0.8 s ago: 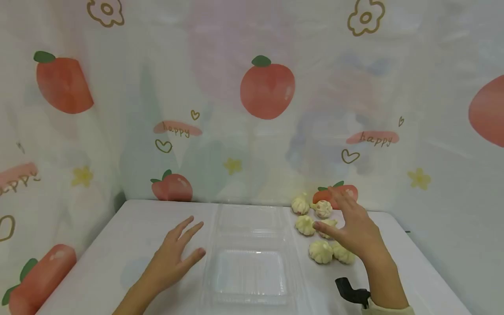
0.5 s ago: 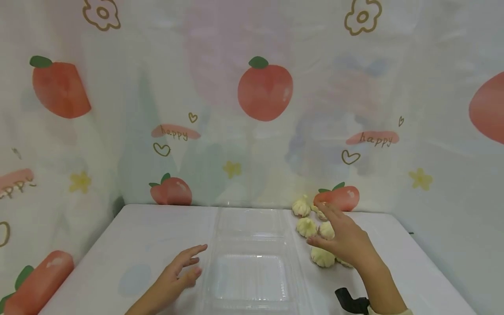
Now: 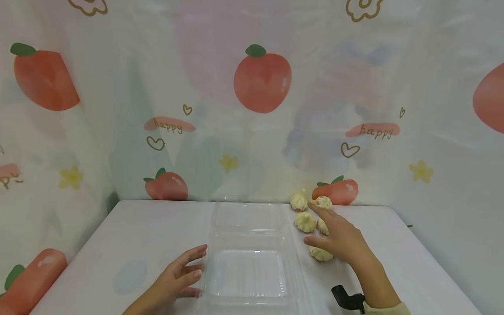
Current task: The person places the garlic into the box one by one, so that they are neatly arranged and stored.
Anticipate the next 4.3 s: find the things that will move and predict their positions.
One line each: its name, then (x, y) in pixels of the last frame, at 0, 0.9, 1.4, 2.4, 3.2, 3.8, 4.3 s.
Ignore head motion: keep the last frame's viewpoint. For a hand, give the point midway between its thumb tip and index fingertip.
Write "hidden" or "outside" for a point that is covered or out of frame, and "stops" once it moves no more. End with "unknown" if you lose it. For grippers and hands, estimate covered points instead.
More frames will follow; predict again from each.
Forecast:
white garlic bulb: (320, 253) (320, 253) (313, 249) (302, 238) (281, 242) (249, 248) (233, 266)
left hand: (214, 255) (219, 263) (219, 266) unknown
right hand: (314, 221) (313, 243) (318, 250) (306, 239) (283, 241) (251, 248) (236, 267)

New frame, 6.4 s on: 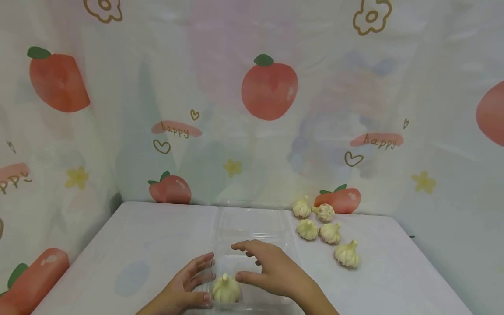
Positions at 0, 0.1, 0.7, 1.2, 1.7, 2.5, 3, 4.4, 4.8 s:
right hand: (242, 259) (246, 255) (267, 237) (281, 227) (292, 224) (309, 219) (315, 218) (311, 235) (312, 232)

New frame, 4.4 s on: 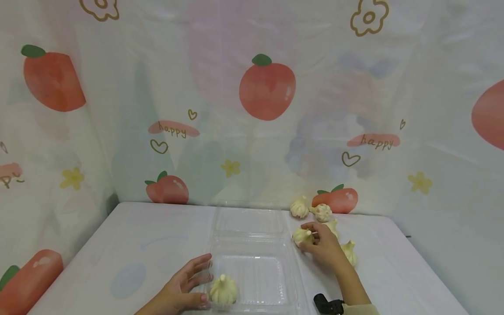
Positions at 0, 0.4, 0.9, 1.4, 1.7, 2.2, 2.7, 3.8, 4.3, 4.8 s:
white garlic bulb: (302, 236) (304, 235) (304, 232) (304, 227) (301, 226) (296, 227) (291, 229) (275, 241) (266, 250) (257, 260)
right hand: (309, 234) (310, 232) (310, 229) (310, 225) (307, 225) (303, 226) (297, 229) (282, 242) (272, 250) (264, 260)

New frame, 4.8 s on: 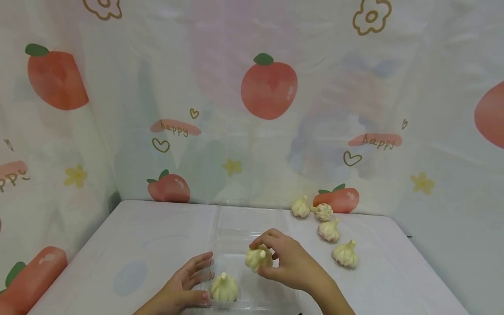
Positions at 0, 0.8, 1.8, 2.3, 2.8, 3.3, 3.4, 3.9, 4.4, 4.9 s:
white garlic bulb: (258, 259) (253, 270) (251, 286) (251, 288) stops
right hand: (265, 259) (259, 270) (255, 286) (254, 287) (253, 287) (259, 278) (261, 276) (278, 254) (308, 235) (334, 228)

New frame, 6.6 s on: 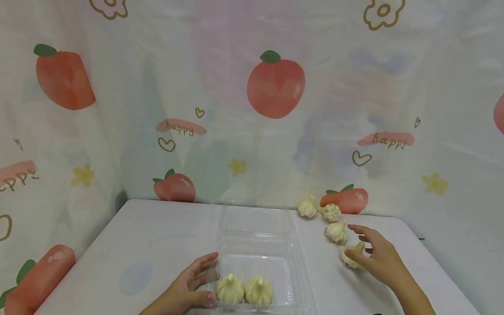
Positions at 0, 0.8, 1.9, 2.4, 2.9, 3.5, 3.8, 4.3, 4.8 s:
white garlic bulb: (352, 256) (352, 256) (352, 255) (351, 255) (348, 255) (343, 255) (339, 255) (331, 254) (324, 256)
right hand: (354, 238) (352, 241) (354, 246) (353, 247) (349, 247) (344, 253) (339, 253) (331, 253) (324, 255)

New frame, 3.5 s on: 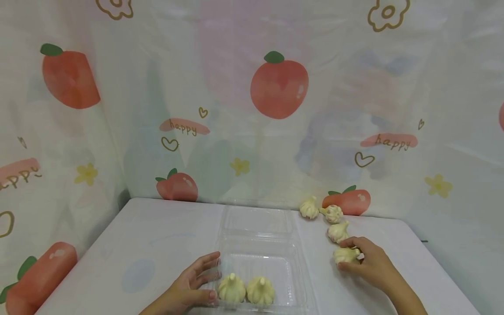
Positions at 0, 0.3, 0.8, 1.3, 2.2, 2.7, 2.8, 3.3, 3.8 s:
white garlic bulb: (345, 256) (342, 256) (333, 255) (327, 257) (299, 246) (289, 256) (288, 259) (285, 275) (282, 283)
right hand: (346, 254) (342, 254) (334, 254) (326, 256) (299, 244) (290, 257) (289, 259) (288, 277) (283, 281)

